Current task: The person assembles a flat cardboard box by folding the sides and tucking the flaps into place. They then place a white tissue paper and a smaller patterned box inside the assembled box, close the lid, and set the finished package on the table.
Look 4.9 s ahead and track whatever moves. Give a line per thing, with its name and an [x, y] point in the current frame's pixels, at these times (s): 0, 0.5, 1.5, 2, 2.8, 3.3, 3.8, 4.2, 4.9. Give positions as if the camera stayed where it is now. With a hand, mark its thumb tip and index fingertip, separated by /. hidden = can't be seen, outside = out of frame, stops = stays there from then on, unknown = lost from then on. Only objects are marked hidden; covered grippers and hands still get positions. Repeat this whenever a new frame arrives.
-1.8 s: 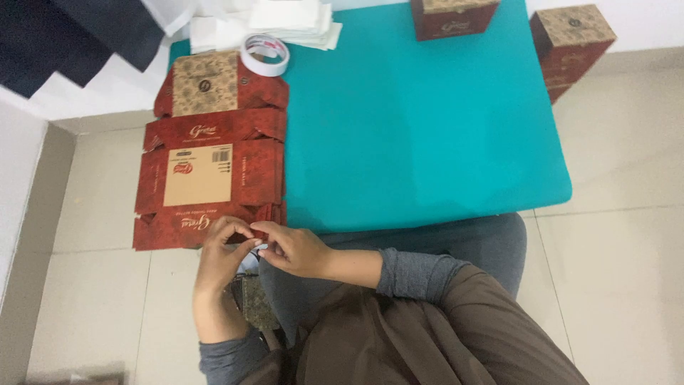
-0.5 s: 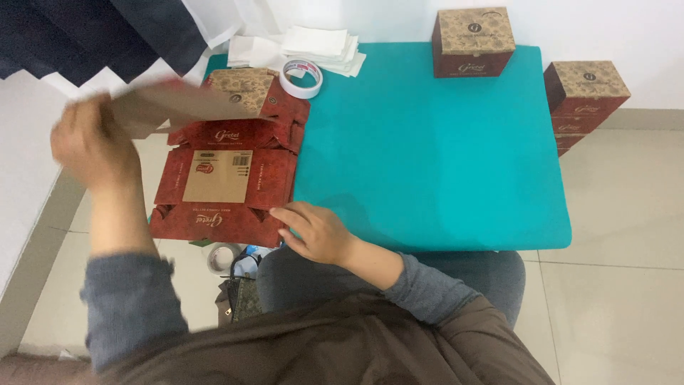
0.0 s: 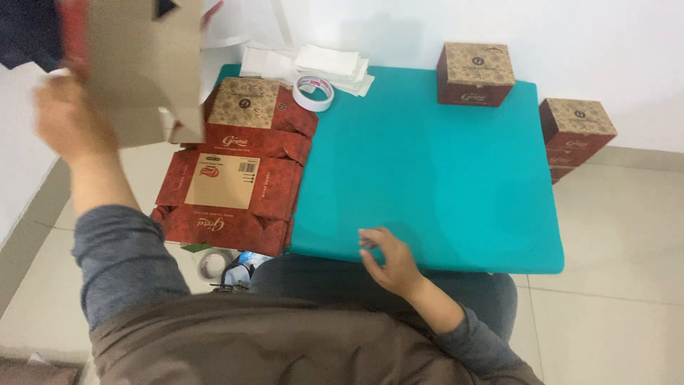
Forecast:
red and tan flat cardboard box: [139, 64] [56, 200] [386, 162] [389, 171] [392, 165] stops
left hand: [75, 92]/[72, 73] [55, 263]/[58, 249] [394, 214]/[361, 205] [375, 276]/[384, 266] [393, 251]/[398, 231] [402, 246]/[408, 222] [411, 255]/[420, 229] [412, 257]/[420, 231] [331, 257]/[317, 228]
right hand: [362, 252]/[360, 234] [390, 274]/[386, 258] [428, 259]/[444, 226] [436, 241]/[470, 212] [440, 238]/[468, 215] [436, 245]/[452, 223] [408, 250]/[422, 219] [414, 274]/[424, 244] [446, 247]/[450, 230]

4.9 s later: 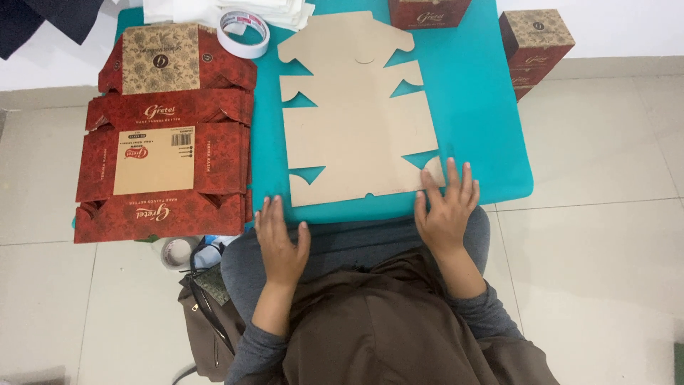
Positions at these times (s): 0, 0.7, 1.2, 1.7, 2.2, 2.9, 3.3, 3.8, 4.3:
red and tan flat cardboard box: [356, 110] [355, 107] [361, 109] [353, 112] [351, 113] [348, 112] [337, 116] [343, 120] [356, 113]
left hand: [302, 223]/[280, 196] [363, 214]/[352, 176] [326, 187]/[301, 154] [305, 197]/[302, 179] [386, 205]/[390, 182] [387, 186]/[379, 154] [347, 176]/[338, 150] [309, 167]/[292, 131] [341, 191]/[337, 150]
right hand: [420, 192]/[423, 174] [373, 211]/[384, 178] [380, 215]/[385, 186] [407, 202]/[421, 177] [419, 151]/[437, 110] [367, 144]/[372, 111] [376, 202]/[381, 167] [389, 185]/[411, 148] [380, 194]/[399, 160]

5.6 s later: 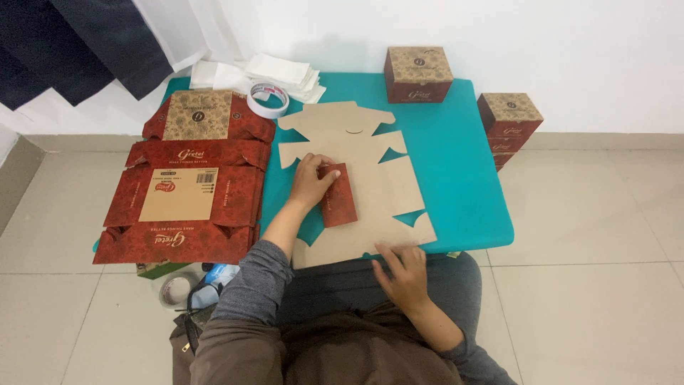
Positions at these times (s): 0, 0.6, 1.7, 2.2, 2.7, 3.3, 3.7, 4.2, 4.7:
red and tan flat cardboard box: [351, 180] [349, 184] [354, 172] [345, 174] [341, 178] [373, 181] [368, 178] [367, 176] [357, 174]
left hand: [339, 173]/[333, 164] [333, 223]/[337, 218] [410, 234]/[404, 208] [405, 235]/[402, 209] [325, 209]/[326, 184] [323, 218]/[317, 195] [330, 237]/[329, 223] [352, 251]/[356, 236] [379, 236]/[377, 213]
right hand: [375, 264]/[377, 246] [422, 222]/[424, 205] [407, 215]/[404, 188] [397, 205]/[400, 180] [405, 226]/[406, 202] [450, 139]/[440, 148] [427, 110]/[450, 96] [428, 191]/[437, 171] [395, 207]/[393, 191]

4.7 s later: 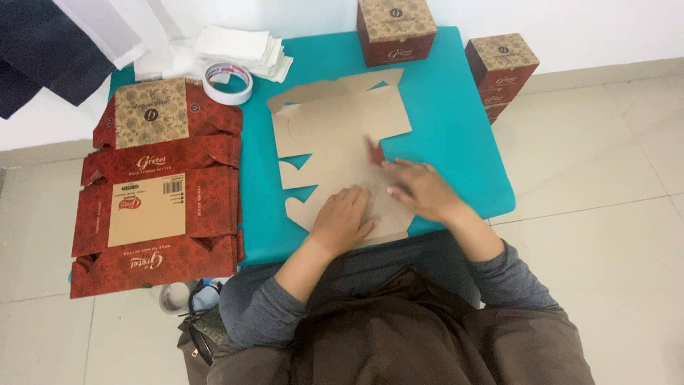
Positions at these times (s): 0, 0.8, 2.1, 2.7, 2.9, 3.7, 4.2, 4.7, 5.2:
left hand: [374, 220]/[369, 194] [379, 207]/[366, 174] [346, 200]/[340, 171] [315, 168]/[291, 134] [311, 181]/[271, 143] [383, 249]/[381, 207] [383, 244]/[379, 206] [331, 258]/[333, 237] [338, 259]/[340, 224]
right hand: [387, 187]/[383, 169] [378, 199]/[381, 171] [380, 198]/[394, 170] [405, 194]/[423, 165] [406, 198]/[416, 167] [385, 260]/[382, 221] [374, 221]/[378, 187] [392, 234]/[404, 201] [391, 237]/[402, 203]

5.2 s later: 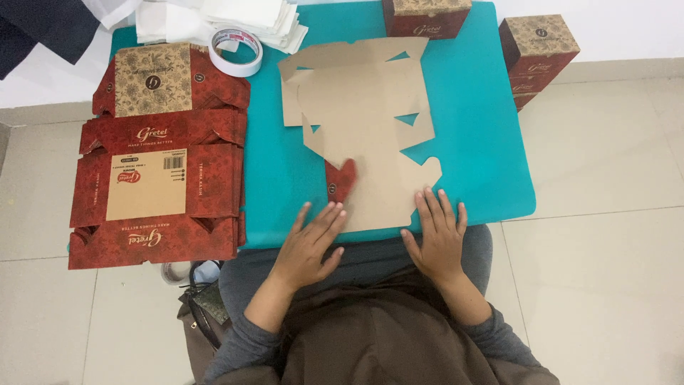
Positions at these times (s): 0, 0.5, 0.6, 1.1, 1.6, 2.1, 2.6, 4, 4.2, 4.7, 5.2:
red and tan flat cardboard box: [363, 134] [364, 136] [361, 135] [363, 163] [353, 158] [354, 156] [348, 158] [376, 151] [372, 151] [362, 156] [348, 158]
left hand: [344, 249]/[349, 214] [357, 204]/[347, 167] [355, 198]/[347, 167] [381, 246]/[387, 222] [376, 249]/[390, 223] [379, 238]/[381, 210] [375, 236]/[380, 209] [397, 227]/[397, 206] [388, 220]/[393, 198] [395, 136]/[383, 109] [325, 198]/[326, 179]
right hand: [401, 231]/[416, 196] [401, 231]/[415, 199] [397, 232]/[401, 207] [470, 190]/[461, 190] [458, 129]/[442, 117] [438, 191]/[456, 149] [428, 201]/[434, 164] [468, 162]/[496, 127] [443, 174]/[469, 135] [415, 197]/[433, 150] [359, 231]/[361, 194]

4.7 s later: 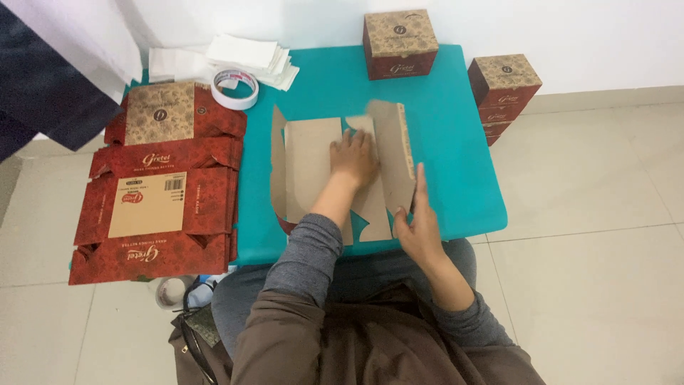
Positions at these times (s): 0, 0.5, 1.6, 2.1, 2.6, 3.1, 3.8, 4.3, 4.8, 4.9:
red and tan flat cardboard box: [347, 176] [335, 178] [322, 179] [325, 181] [354, 171] [310, 181] stops
left hand: [378, 158]/[367, 135] [313, 214]/[314, 197] [315, 229]/[303, 211] [293, 233]/[283, 214] [307, 234]/[298, 215] [266, 229]/[240, 199] [302, 228]/[302, 207] [306, 230]/[306, 209] [290, 230]/[270, 207] [293, 232]/[274, 207]
right hand: [395, 211]/[408, 168] [346, 245]/[348, 211] [327, 233]/[350, 192] [403, 200]/[394, 214] [430, 175]/[418, 167] [309, 250]/[313, 205] [327, 170]/[331, 133] [337, 256]/[331, 209] [306, 260]/[310, 207] [313, 271]/[314, 220]

